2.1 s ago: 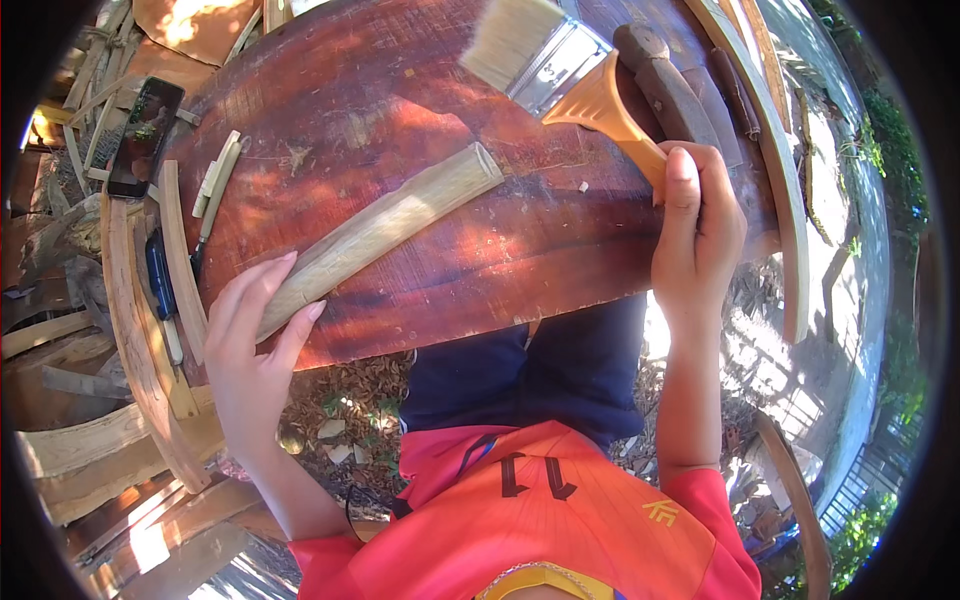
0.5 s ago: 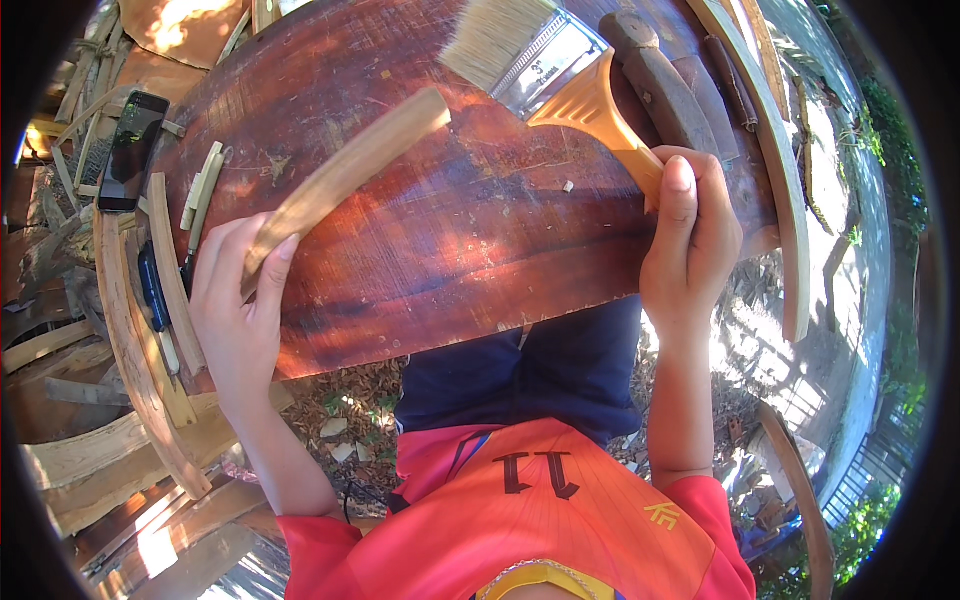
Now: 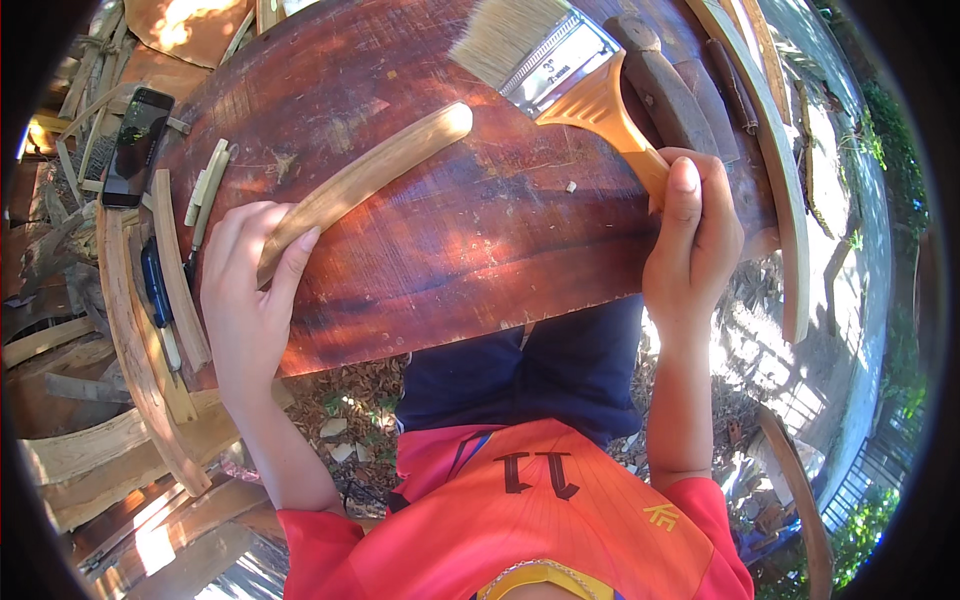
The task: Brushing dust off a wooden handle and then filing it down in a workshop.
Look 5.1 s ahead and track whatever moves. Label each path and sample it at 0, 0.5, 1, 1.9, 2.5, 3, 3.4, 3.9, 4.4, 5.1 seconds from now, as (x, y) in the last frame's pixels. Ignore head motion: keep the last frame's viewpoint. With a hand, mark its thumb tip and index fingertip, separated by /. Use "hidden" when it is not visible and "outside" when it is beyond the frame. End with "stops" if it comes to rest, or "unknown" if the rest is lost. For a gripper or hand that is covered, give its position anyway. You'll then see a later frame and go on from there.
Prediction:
curved pale wooden handle: (357, 178) (326, 153) (332, 168) (358, 180) (362, 191) (319, 147) (371, 193) (355, 177) (375, 216) (352, 206)
orange-handled paintbrush: (590, 99) (600, 99) (611, 98) (610, 99) (611, 96) (611, 94) (611, 94) (643, 79) (624, 112) (579, 38)
left hand: (307, 235)/(288, 214) (278, 233)/(258, 214) (297, 234)/(272, 210) (316, 238)/(287, 213) (321, 232)/(286, 200) (275, 234)/(251, 212) (335, 248)/(299, 221) (305, 242)/(283, 219) (345, 265)/(312, 229) (326, 262)/(290, 230)

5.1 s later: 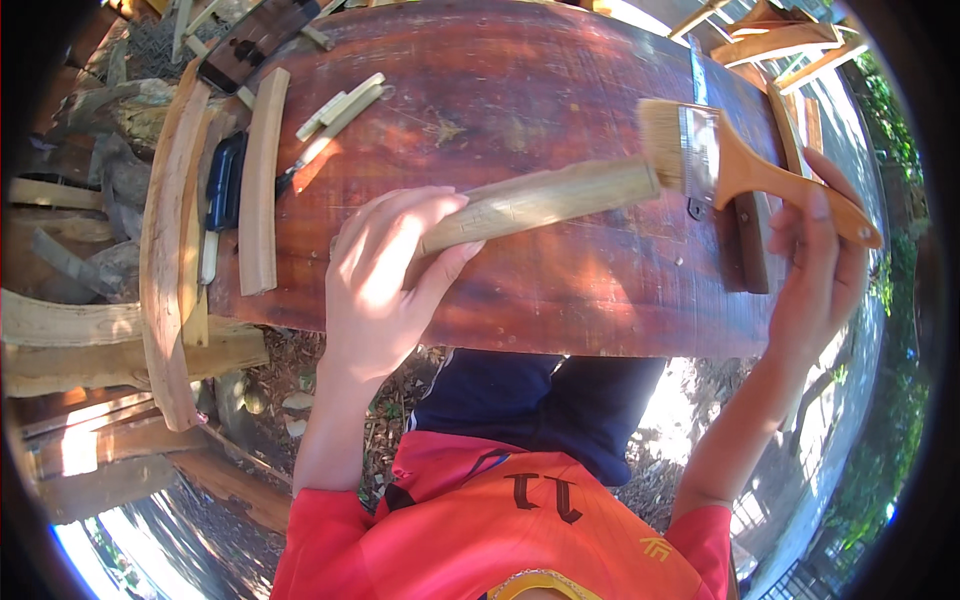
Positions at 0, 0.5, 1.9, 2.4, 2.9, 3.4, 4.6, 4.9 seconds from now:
curved pale wooden handle: (521, 204) (470, 132) (496, 163) (496, 153) (495, 150) (490, 159) (540, 225) (539, 225)
orange-handled paintbrush: (738, 165) (657, 236) (753, 281) (720, 129) (679, 124) (686, 77) (657, 112) (667, 34)
left hand: (464, 242)/(452, 196) (420, 206)/(391, 166) (444, 224)/(431, 176) (440, 223)/(426, 177) (437, 221)/(419, 175) (430, 226)/(416, 178) (487, 268)/(484, 216) (488, 267)/(490, 214)
right hand: (817, 182)/(805, 154) (711, 236)/(697, 223) (808, 267)/(789, 266) (766, 149)/(746, 126) (713, 130)/(692, 106) (743, 77)/(733, 50) (689, 56)/(679, 59) (683, 7)/(675, 5)

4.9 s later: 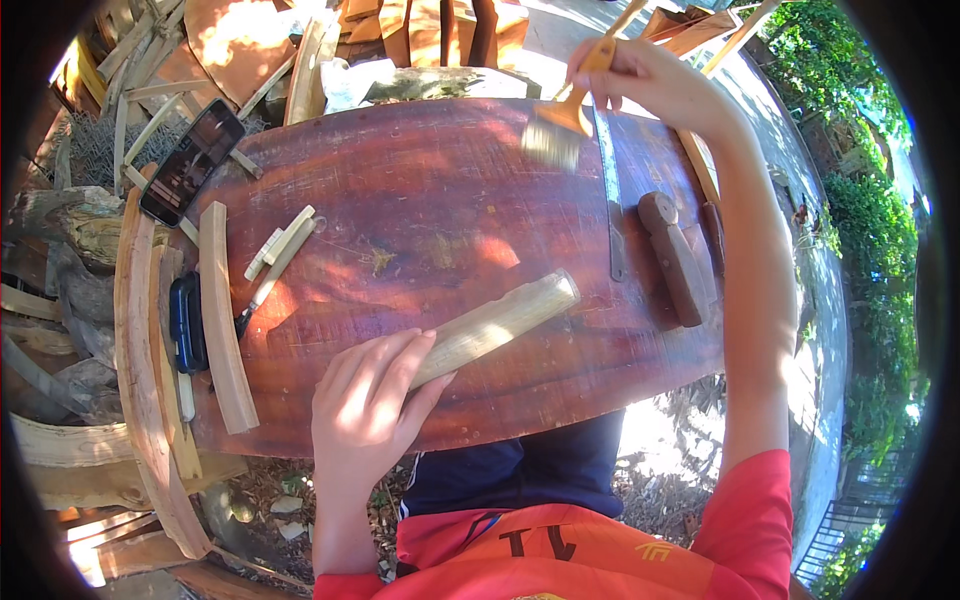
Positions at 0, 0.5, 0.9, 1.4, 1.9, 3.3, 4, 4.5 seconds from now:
curved pale wooden handle: (477, 331) (477, 327) (477, 334) (473, 337) (460, 322) (443, 315) (453, 303) (452, 303)
orange-handled paintbrush: (567, 111) (535, 120) (554, 32) (466, 121) (393, 227) (554, 63) (565, 113) (525, 114)
left hand: (441, 376)/(432, 334) (440, 371)/(432, 332) (440, 374)/(432, 334) (446, 375)/(437, 335) (438, 365)/(425, 329) (427, 356)/(412, 325) stops
right hand: (579, 80)/(572, 76) (567, 57)/(555, 62) (550, 33)/(565, 27) (491, 83)/(496, 79) (421, 150)/(417, 155) (582, 57)/(574, 55) (584, 96)/(577, 85) (551, 122)/(538, 110)

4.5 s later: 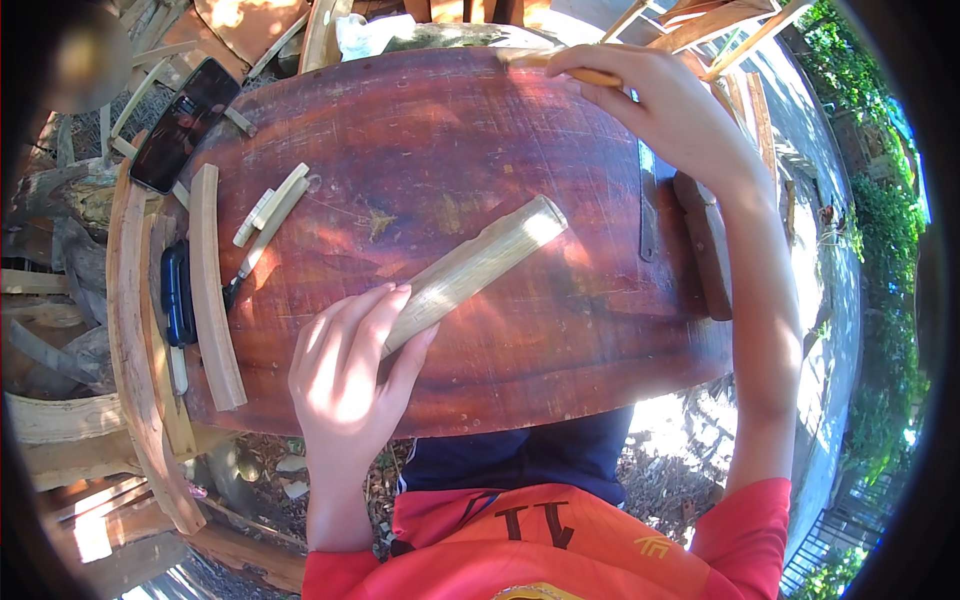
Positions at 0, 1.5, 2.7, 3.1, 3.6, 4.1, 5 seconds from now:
curved pale wooden handle: (458, 276) (430, 314) stops
orange-handled paintbrush: (552, 64) (536, 27) (527, 52) (536, 51) (539, 49) (538, 48) (551, 45)
left hand: (420, 329)/(407, 293) outside/(499, 0) (440, 15)/(471, 22) (464, 8)/(488, 21) (450, 5)/(494, 21) (440, 3)/(498, 21) (434, 1)/(501, 22)
right hand: (582, 75)/(567, 61) (618, 10)/(576, 7) (573, 59)/(560, 48) (587, 56)/(570, 43) (590, 56)/(574, 42) (582, 62)/(570, 46) (580, 61)/(574, 47)

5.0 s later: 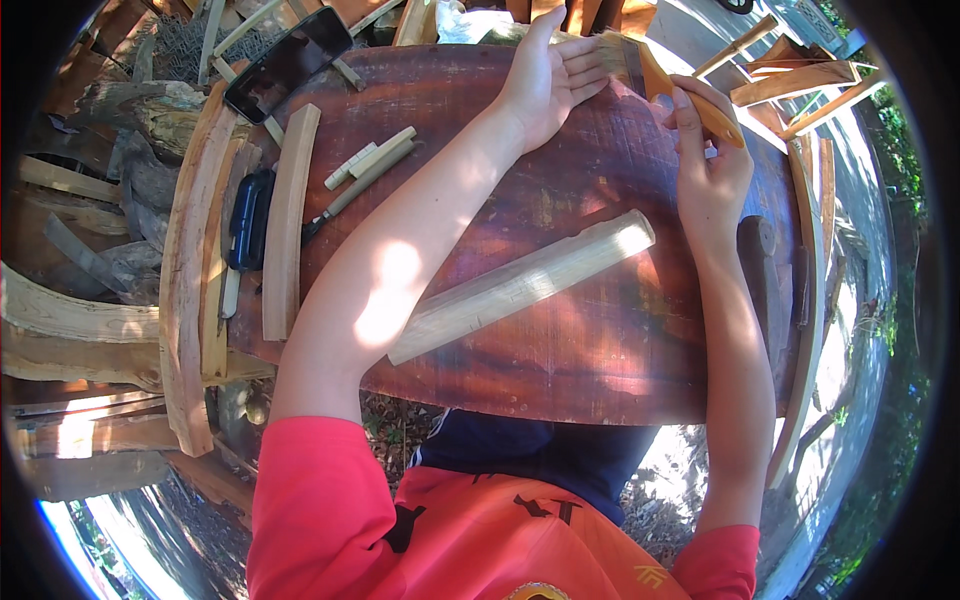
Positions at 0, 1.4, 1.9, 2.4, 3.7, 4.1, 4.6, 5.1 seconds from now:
orange-handled paintbrush: (660, 78) (657, 77) (649, 79) (630, 91) (635, 80) stops

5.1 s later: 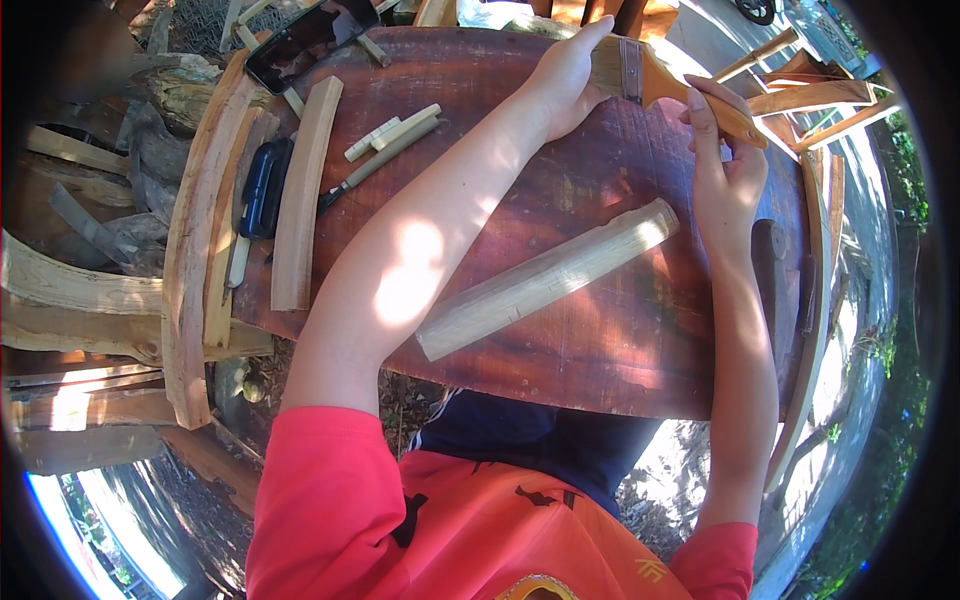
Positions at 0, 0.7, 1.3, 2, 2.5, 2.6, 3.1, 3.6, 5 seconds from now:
curved pale wooden handle: (550, 276) (550, 276) (550, 276) (550, 276) (550, 276) (550, 276) (530, 293) (527, 306) (524, 305)
orange-handled paintbrush: (657, 78) (659, 77) (668, 79) (710, 43) (460, 228) (492, 181) (332, 50) (350, 27) (315, 47)
left hand: (607, 22)/(631, 39) (601, 24)/(633, 40) (614, 30)/(637, 44) outside (337, 301)/(416, 273) (433, 320)/(448, 304) (514, 329)/(495, 267) (513, 331)/(495, 270) (511, 325)/(492, 275)
right hand: (697, 98)/(693, 85) (689, 100)/(688, 83) (700, 97)/(697, 82) (725, 71)/(728, 50) (490, 201)/(488, 181) (540, 155)/(538, 145) (377, 37)/(374, 16) (393, 22)/(398, 9) (344, 56)/(332, 46)

